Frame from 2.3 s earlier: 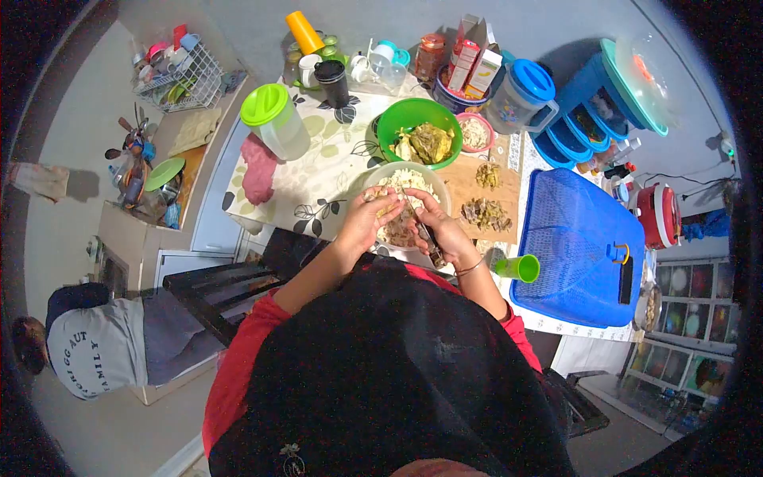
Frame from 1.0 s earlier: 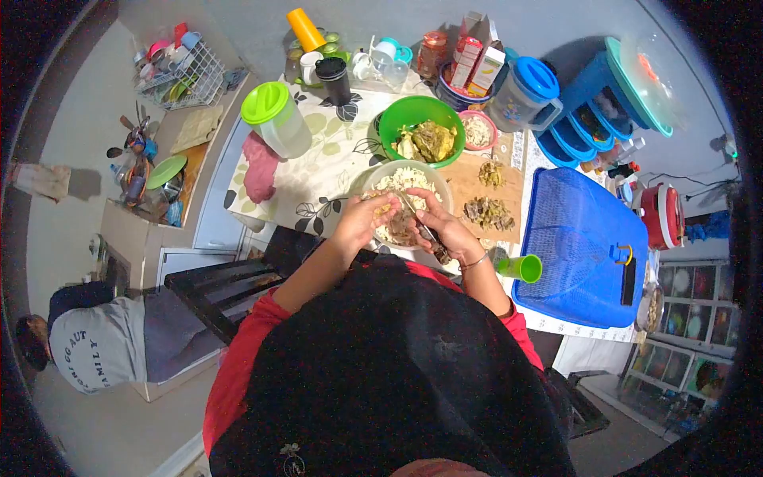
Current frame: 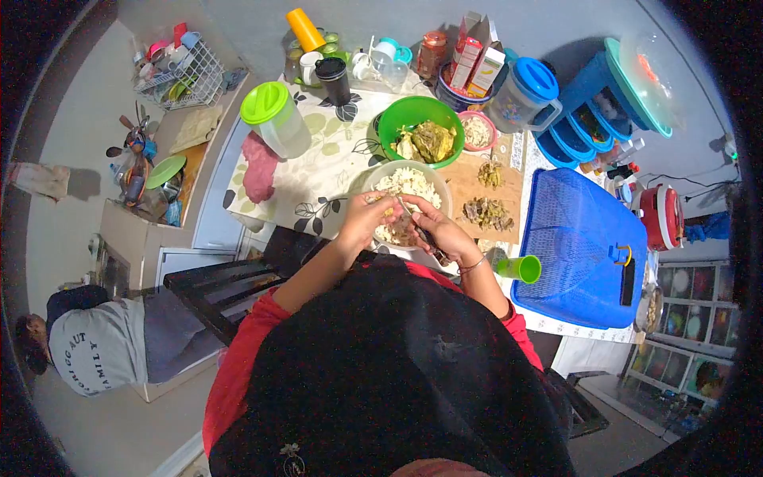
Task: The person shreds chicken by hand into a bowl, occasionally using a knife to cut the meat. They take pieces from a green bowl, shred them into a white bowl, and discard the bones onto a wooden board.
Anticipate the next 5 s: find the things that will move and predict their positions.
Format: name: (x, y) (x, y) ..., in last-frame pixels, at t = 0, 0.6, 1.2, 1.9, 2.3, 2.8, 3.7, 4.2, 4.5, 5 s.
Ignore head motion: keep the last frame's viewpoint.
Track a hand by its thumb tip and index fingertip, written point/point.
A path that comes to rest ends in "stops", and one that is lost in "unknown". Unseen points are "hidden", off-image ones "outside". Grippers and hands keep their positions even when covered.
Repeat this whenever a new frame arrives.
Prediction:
small dark-handled knife: (422, 234) (429, 233) (461, 234) (424, 238) (435, 234) (423, 238) (416, 238) (420, 235) stops
cooked chicken piece: (390, 210) (382, 214) (397, 219) (395, 213) (384, 214) (384, 201) (376, 199) (382, 205) stops
right hand: (416, 216)/(404, 200) (421, 211)/(414, 196) (453, 210)/(444, 196) (417, 220)/(406, 204) (429, 212)/(418, 196) (413, 219)/(405, 205) (407, 214)/(400, 201) (410, 212)/(404, 197) (412, 215)/(403, 200) (411, 216)/(407, 195)

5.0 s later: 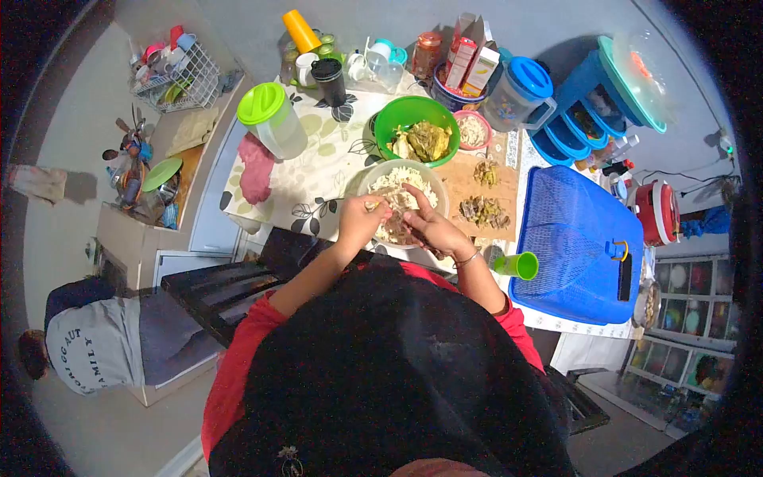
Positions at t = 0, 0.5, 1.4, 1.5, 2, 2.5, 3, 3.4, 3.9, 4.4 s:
small dark-handled knife: (421, 235) (428, 228) (433, 228) (432, 231) (461, 228) (500, 209) (403, 228) (408, 231) (409, 227) (413, 226)
cooked chicken piece: (381, 204) (374, 214) (378, 216) (376, 204) (378, 202) (390, 202) (379, 188) (372, 190) stops
left hand: (386, 205)/(388, 205) (380, 196)/(387, 198) (386, 206)/(388, 207) (386, 198)/(389, 198) (395, 204)/(394, 199) (383, 199)/(400, 191) (383, 194)/(387, 182) (381, 192)/(379, 181) (376, 190)/(372, 178) (374, 191)/(374, 182)
right hand: (408, 213)/(404, 193) (419, 203)/(413, 196) (424, 209)/(412, 197) (424, 216)/(411, 206) (457, 204)/(448, 191) (500, 203)/(505, 202) (398, 213)/(395, 189) (400, 208)/(392, 191) stops

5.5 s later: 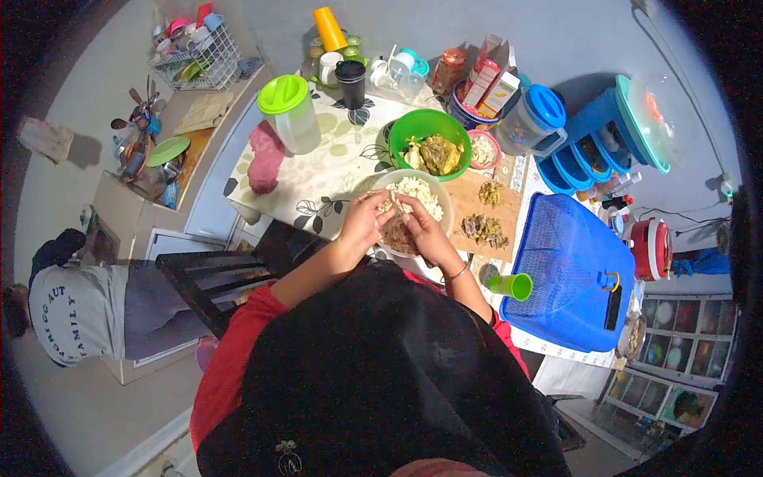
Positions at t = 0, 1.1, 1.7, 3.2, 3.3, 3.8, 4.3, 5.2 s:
small dark-handled knife: (409, 233) (415, 245) (430, 240) (438, 227) (437, 227) (482, 216) (496, 210) (429, 240)
cooked chicken piece: (386, 202) (390, 196) (397, 199) (404, 200) (406, 200) (393, 210) (388, 206) (399, 201)
left hand: (384, 194)/(388, 190) (380, 199)/(392, 189) (390, 202)/(400, 189) (405, 198)/(407, 193) (403, 197)/(406, 192) (400, 200)/(400, 197) (391, 209)/(395, 205) (406, 206)/(403, 196)
right hand: (406, 216)/(402, 195) (410, 224)/(409, 204) (424, 219)/(413, 198) (441, 210)/(424, 196) (441, 211)/(425, 196) (482, 197)/(478, 182) (495, 198)/(496, 198) (425, 217)/(416, 201)

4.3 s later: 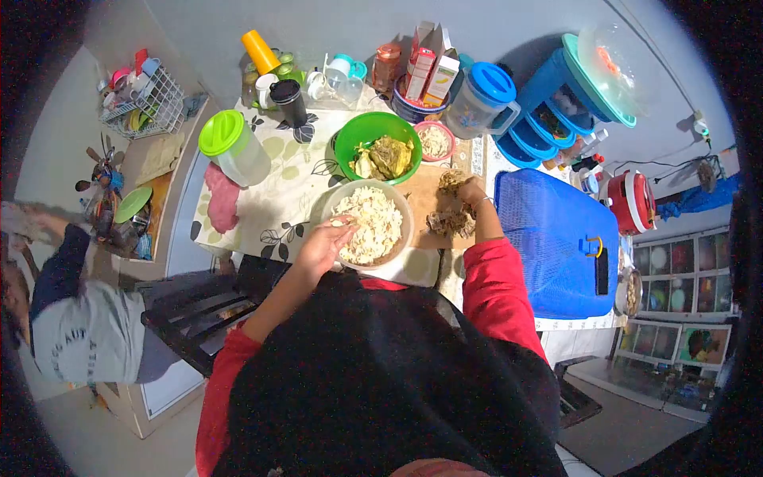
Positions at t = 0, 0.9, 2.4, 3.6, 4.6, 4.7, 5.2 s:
small dark-handled knife: (461, 198) (385, 254) (370, 244) (392, 247) (465, 201) (462, 203) (410, 251)
cooked chicken piece: (341, 224) (347, 220) (357, 228) (362, 228) (356, 230) (354, 231) (372, 230)
left hand: (344, 227)/(348, 221) (355, 223)/(351, 214) (357, 229)/(359, 225) (351, 227)/(360, 219) (354, 221)/(359, 219) (352, 220)/(358, 218) (369, 228)/(373, 223)
right hand: (458, 187)/(459, 185) (375, 232)/(364, 216) (372, 240)/(367, 215) (383, 227)/(372, 214) (461, 187)/(461, 179) (458, 186)/(455, 176) (403, 231)/(386, 218)

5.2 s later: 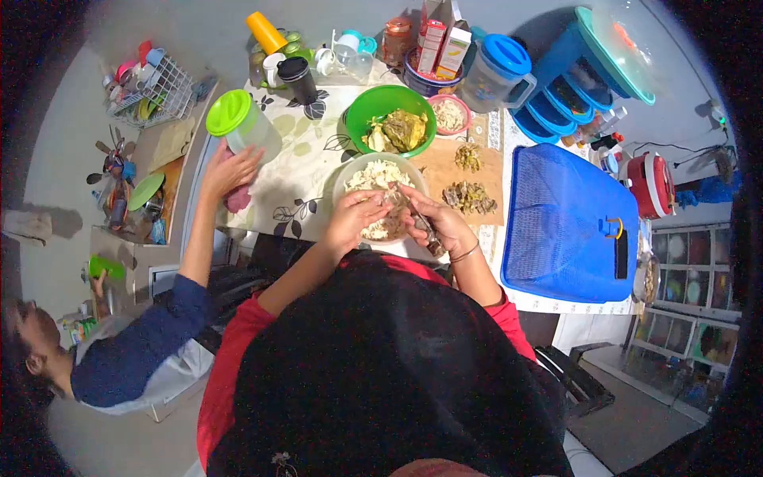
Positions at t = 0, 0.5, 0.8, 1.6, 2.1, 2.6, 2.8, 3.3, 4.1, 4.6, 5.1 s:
small dark-handled knife: (423, 224) (486, 208) (491, 223) (401, 234) (398, 234) (394, 235) (396, 233) (395, 232) (410, 224) (395, 209) (419, 207)
cooked chicken piece: (384, 203) (368, 205) (375, 207) (370, 204) (366, 205) (369, 205) (370, 205) (362, 202) (362, 189) hidden hidden
left hand: (381, 200)/(385, 196) (369, 202)/(375, 198) (376, 204)/(385, 200) (366, 201)/(370, 199) (359, 200)/(365, 193) (362, 202)/(363, 185) (360, 200)/(363, 185) (359, 197)/(361, 194) (360, 190)/(361, 183) (368, 192)/(378, 180) (373, 131)/(374, 129)
right hand: (416, 203)/(398, 190) (487, 195)/(484, 183) (492, 198)/(491, 194) (389, 212)/(378, 204) (383, 213)/(376, 197) (381, 213)/(373, 203) (381, 212)/(371, 202) (382, 214)/(370, 203) (398, 198)/(391, 184) (391, 221)/(395, 202) (421, 211)/(421, 204)

